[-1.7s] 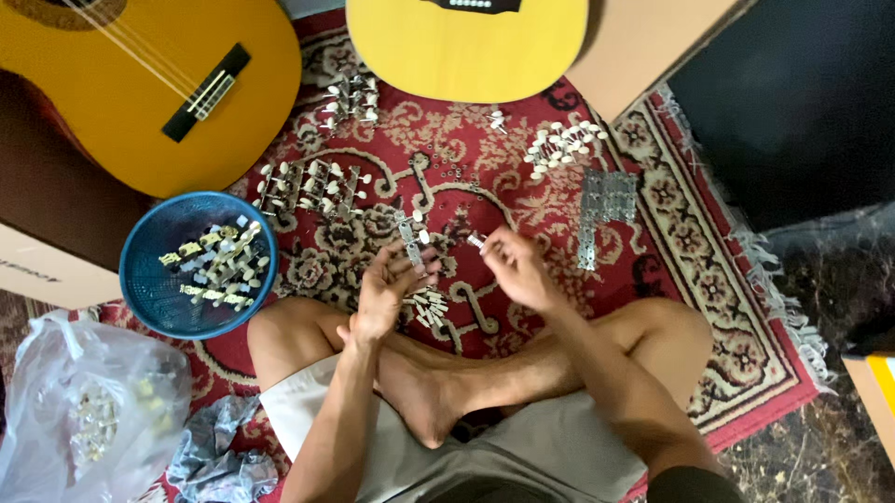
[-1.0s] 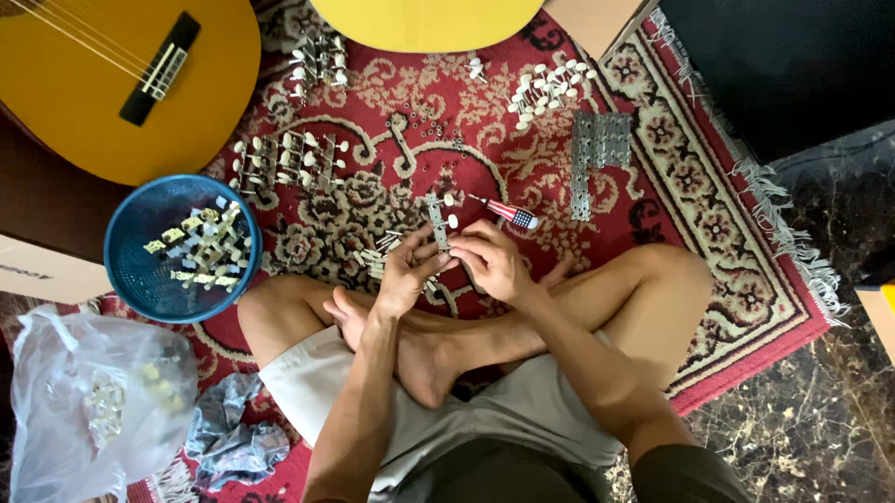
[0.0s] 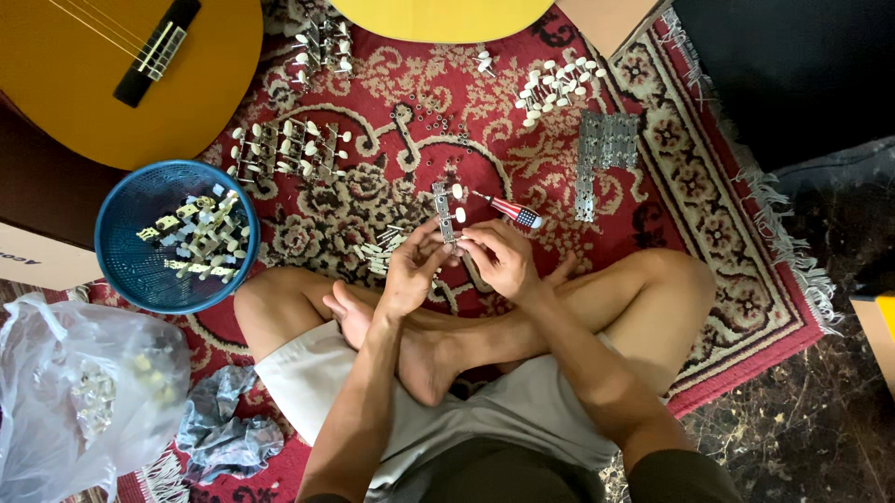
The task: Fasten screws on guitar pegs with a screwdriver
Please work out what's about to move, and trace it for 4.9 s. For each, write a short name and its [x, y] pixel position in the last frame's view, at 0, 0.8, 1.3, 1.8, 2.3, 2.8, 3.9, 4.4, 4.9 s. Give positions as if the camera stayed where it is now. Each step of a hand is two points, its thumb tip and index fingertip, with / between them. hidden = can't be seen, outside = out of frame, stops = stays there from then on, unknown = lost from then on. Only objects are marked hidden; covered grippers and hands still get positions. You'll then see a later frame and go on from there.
metal guitar tuner strip with white knobs: [445, 212] [352, 186] [339, 196] [355, 201] [407, 210] [420, 211] [431, 216] [419, 210] [406, 203]
left hand: [447, 249]/[443, 216] [368, 221]/[355, 196] [346, 221]/[335, 204] [359, 226]/[352, 203] [409, 240]/[407, 211] [426, 239]/[419, 211] [441, 251]/[427, 216] [426, 241]/[415, 214] [417, 236]/[400, 211]
right hand: [461, 240]/[460, 231] [473, 227]/[471, 222] [400, 226]/[397, 219] [407, 234]/[408, 222] [430, 235]/[431, 227] [430, 249]/[429, 240] [437, 251]/[438, 243] [468, 179]/[469, 175] [454, 126]/[457, 121]

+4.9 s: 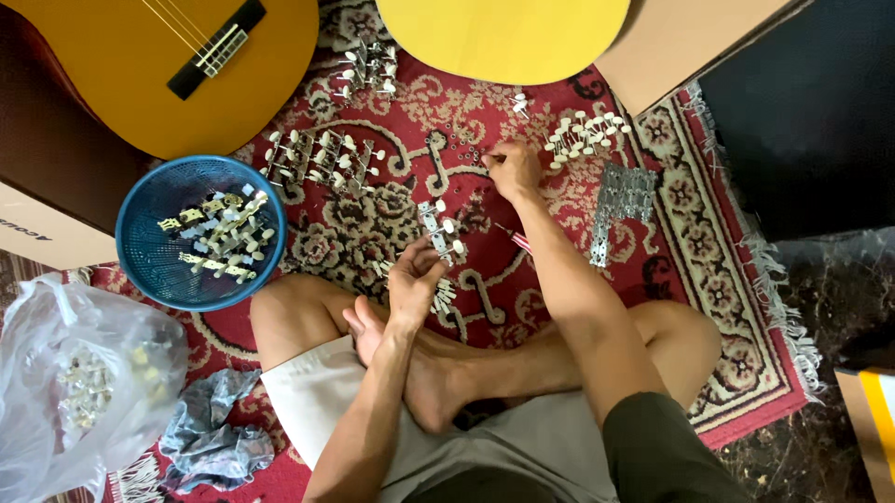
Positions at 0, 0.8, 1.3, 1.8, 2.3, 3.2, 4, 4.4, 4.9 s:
metal guitar tuner strip with white knobs: [436, 232] [437, 232] [445, 236] [458, 239] [459, 239] [454, 249] [443, 242] [446, 242] [450, 244]
left hand: [444, 265]/[429, 238] [444, 266]/[429, 237] [453, 270]/[436, 239] [465, 277]/[451, 242] [468, 277]/[454, 241] [457, 265]/[448, 255] stops
right hand: [484, 161]/[488, 157] [480, 253]/[483, 245] [489, 258]/[489, 251] [464, 272]/[470, 262] [467, 268]/[472, 263] [464, 279]/[466, 276] [489, 253]/[490, 247] [482, 262]/[488, 258] [477, 277]/[478, 274]

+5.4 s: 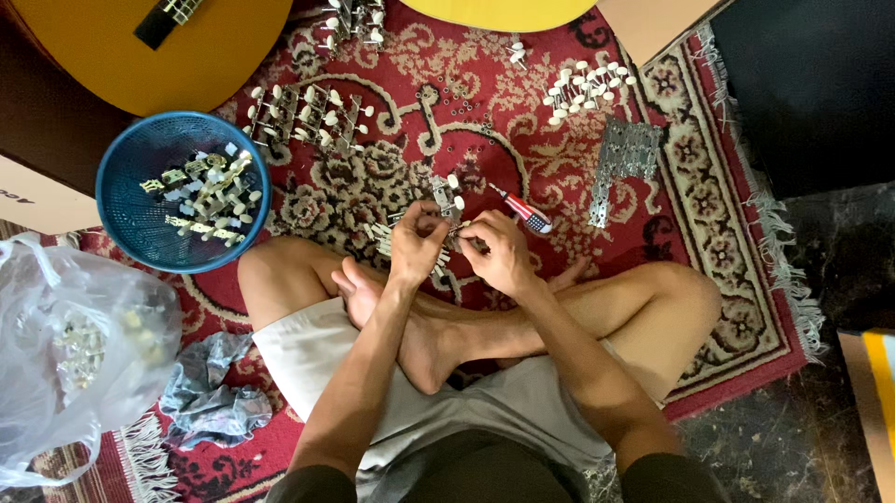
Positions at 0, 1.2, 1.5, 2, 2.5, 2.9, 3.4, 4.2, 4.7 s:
screwdriver with American flag handle: [524, 211] [516, 208] [519, 203] [478, 217] [475, 218] [469, 231] [464, 244] [452, 240] [455, 243]
right hand: [459, 237]/[463, 237] [524, 230]/[529, 212] [524, 211]/[531, 189] [491, 227]/[504, 186] [488, 233]/[500, 196] [483, 240]/[495, 206] [485, 249]/[476, 232] [475, 248]/[465, 224] [472, 243]/[461, 224]

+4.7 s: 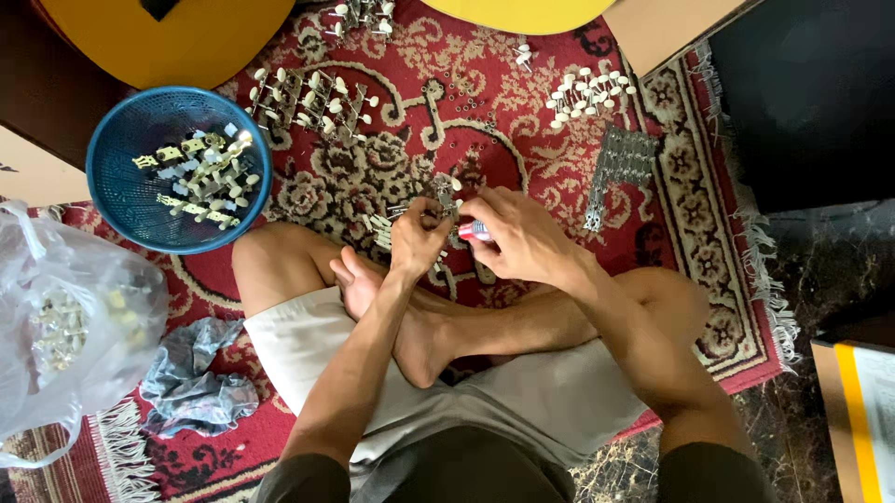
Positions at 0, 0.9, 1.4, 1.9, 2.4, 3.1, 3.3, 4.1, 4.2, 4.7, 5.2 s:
right hand: [475, 238]/[465, 218] [474, 232]/[473, 215] [482, 240]/[480, 213] [480, 228]/[486, 209] [486, 235]/[481, 221] [485, 236]/[466, 214] [488, 235]/[465, 204] [493, 237]/[464, 205] [485, 240]/[470, 221] [488, 238]/[461, 212] [482, 231]/[470, 212]

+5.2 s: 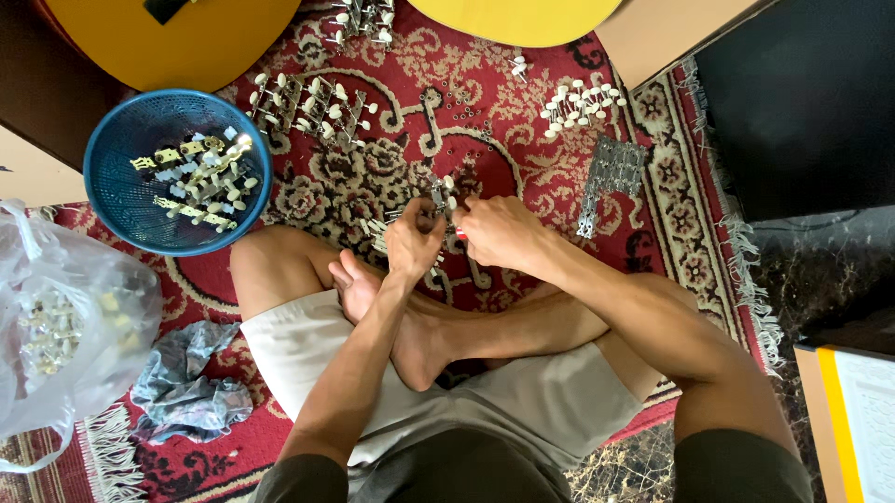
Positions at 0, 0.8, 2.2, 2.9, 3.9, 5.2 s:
metal guitar tuner strip with white knobs: [441, 201] [434, 196] [450, 230] [447, 231] [451, 232] [456, 239]
screwdriver with American flag handle: [461, 233] [508, 220] [510, 274] [490, 267] [493, 258] [483, 253]
left hand: [441, 221]/[437, 211] [439, 208]/[427, 202] [468, 232]/[470, 210] [460, 236]/[458, 201] [459, 229]/[480, 207] [469, 235]/[481, 219]
right hand: [478, 237]/[467, 218] [489, 231]/[491, 228] [500, 283]/[503, 252] [486, 270]/[490, 249] [482, 258]/[491, 241] [491, 263]/[482, 242]

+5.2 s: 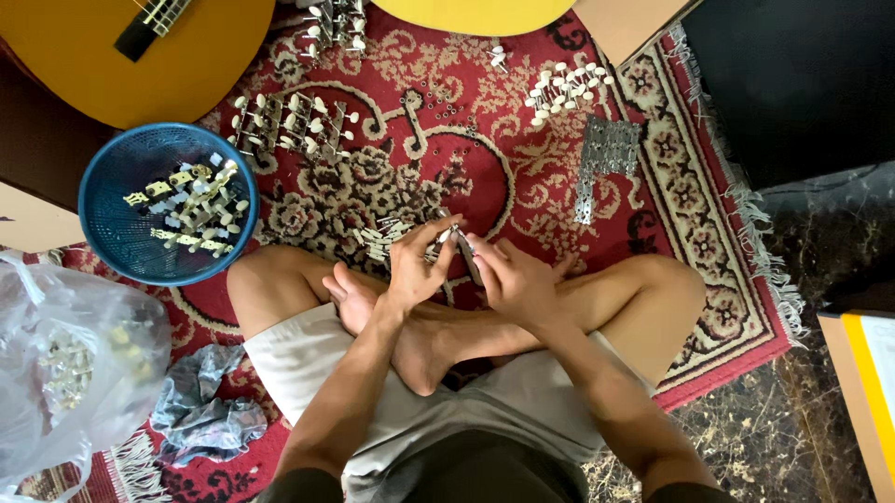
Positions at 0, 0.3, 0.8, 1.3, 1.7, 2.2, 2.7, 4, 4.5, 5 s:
metal guitar tuner strip with white knobs: [442, 239] [437, 241] [436, 243] [435, 243] [431, 233] [432, 233] [441, 246] [432, 199] [420, 186] [417, 173]
screwdriver with American flag handle: [471, 250] [479, 255] [468, 258] [465, 256] [463, 238] [513, 230] [506, 226] [519, 238] stops
left hand: [455, 234]/[465, 216] [448, 235]/[454, 223] [449, 234]/[457, 221] [446, 239]/[454, 217] [441, 220]/[447, 198] [408, 222]/[430, 199] [417, 226]/[432, 205] [428, 203]/[438, 202] [421, 200]/[413, 180] [421, 198]/[407, 174]
right hand: [480, 259]/[469, 239] [475, 263]/[455, 240] [469, 260]/[460, 241] [472, 258]/[458, 239] [464, 244]/[454, 221] [515, 221]/[507, 216] [502, 227]/[496, 224] [428, 230]/[435, 213] [421, 220]/[426, 220] [430, 183]/[423, 191]

